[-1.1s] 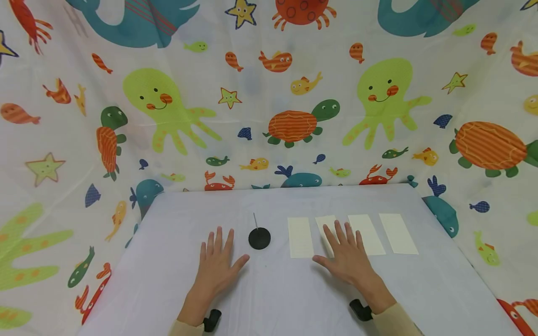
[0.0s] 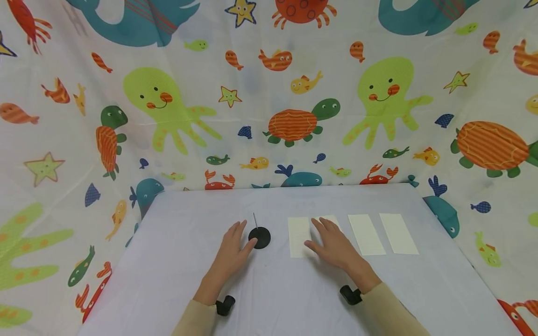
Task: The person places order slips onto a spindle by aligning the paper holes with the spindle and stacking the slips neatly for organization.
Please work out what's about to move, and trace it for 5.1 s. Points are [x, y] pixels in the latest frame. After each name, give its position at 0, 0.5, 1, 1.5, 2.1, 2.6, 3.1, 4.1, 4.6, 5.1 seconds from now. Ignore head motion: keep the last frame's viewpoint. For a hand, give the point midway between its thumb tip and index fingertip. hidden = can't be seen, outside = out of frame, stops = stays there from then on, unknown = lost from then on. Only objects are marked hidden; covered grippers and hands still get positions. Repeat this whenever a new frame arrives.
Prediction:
right hand: [306, 232] [302, 231] [301, 235] [301, 239] [301, 239] [295, 239] [296, 239] [297, 236] [296, 233] [295, 231]

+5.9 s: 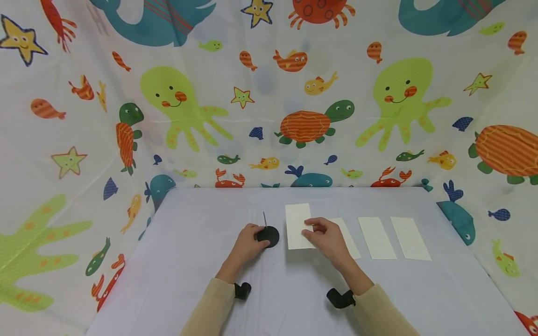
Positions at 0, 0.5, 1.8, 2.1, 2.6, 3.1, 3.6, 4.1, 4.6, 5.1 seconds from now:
cream paper order slip: [298, 226] [293, 224] [282, 223] [278, 224] [275, 225] [275, 226] [273, 226] [273, 226] [273, 227] [274, 234]
left hand: [262, 236] [262, 236] [253, 228] [251, 215] [256, 207] [257, 209] [256, 208] [257, 209] [258, 208] [258, 217]
right hand: [300, 228] [294, 225] [282, 225] [279, 226] [275, 227] [274, 228] [272, 228] [273, 229] [273, 230] [273, 237]

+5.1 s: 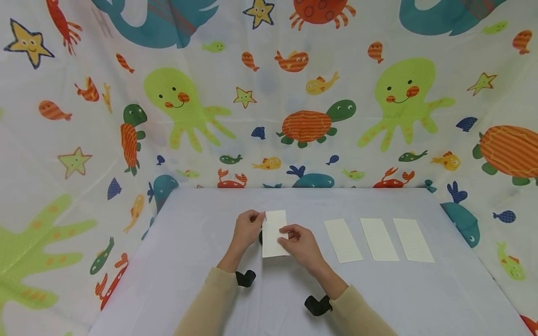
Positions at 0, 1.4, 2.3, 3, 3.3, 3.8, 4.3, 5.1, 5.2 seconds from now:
cream paper order slip: [275, 233] [277, 249] stops
left hand: [259, 217] [261, 230] [261, 233] [264, 239] stops
right hand: [274, 236] [278, 257] [280, 261] [280, 263] [284, 264] [298, 259] [312, 254] [331, 243] [333, 242]

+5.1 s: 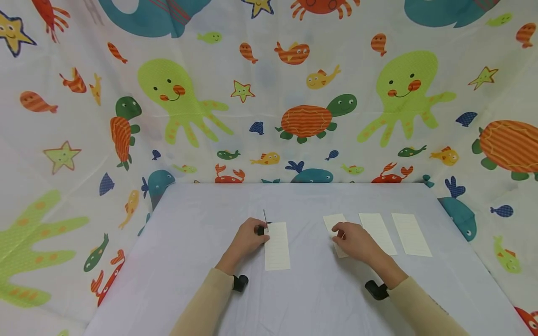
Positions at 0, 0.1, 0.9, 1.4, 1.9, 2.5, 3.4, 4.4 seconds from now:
cream paper order slip: [337, 233] [337, 233] [337, 233] [340, 234] [338, 236] [337, 236] [329, 235] [309, 232]
right hand: [329, 239] [331, 237] [340, 235] [340, 237] [339, 237] [338, 235] [331, 236] [311, 233]

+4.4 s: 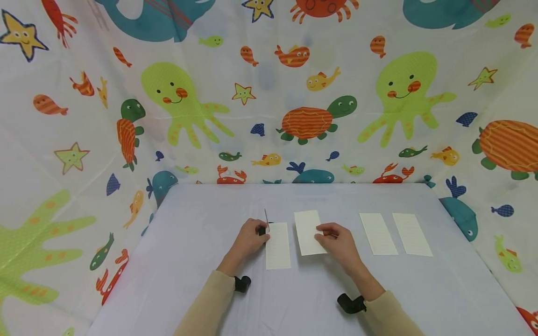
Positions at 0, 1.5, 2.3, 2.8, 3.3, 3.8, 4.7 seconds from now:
cream paper order slip: [309, 232] [284, 221] [275, 221] [276, 221] [276, 222] [276, 226] [277, 237]
left hand: [263, 232] [253, 207] [258, 201] [259, 202] [261, 202] [261, 207] [262, 217]
right hand: [312, 233] [287, 221] [276, 223] [276, 223] [277, 226] [278, 229] [279, 243]

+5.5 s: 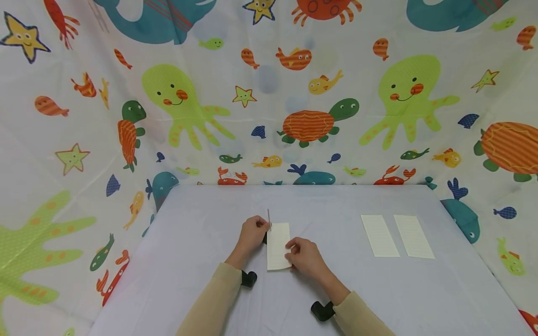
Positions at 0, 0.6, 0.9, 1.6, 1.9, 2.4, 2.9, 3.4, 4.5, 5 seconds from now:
right hand: [282, 254] [283, 257] [282, 256] [282, 257] [284, 261] [296, 264] [311, 267] [327, 257] [368, 234] [378, 235]

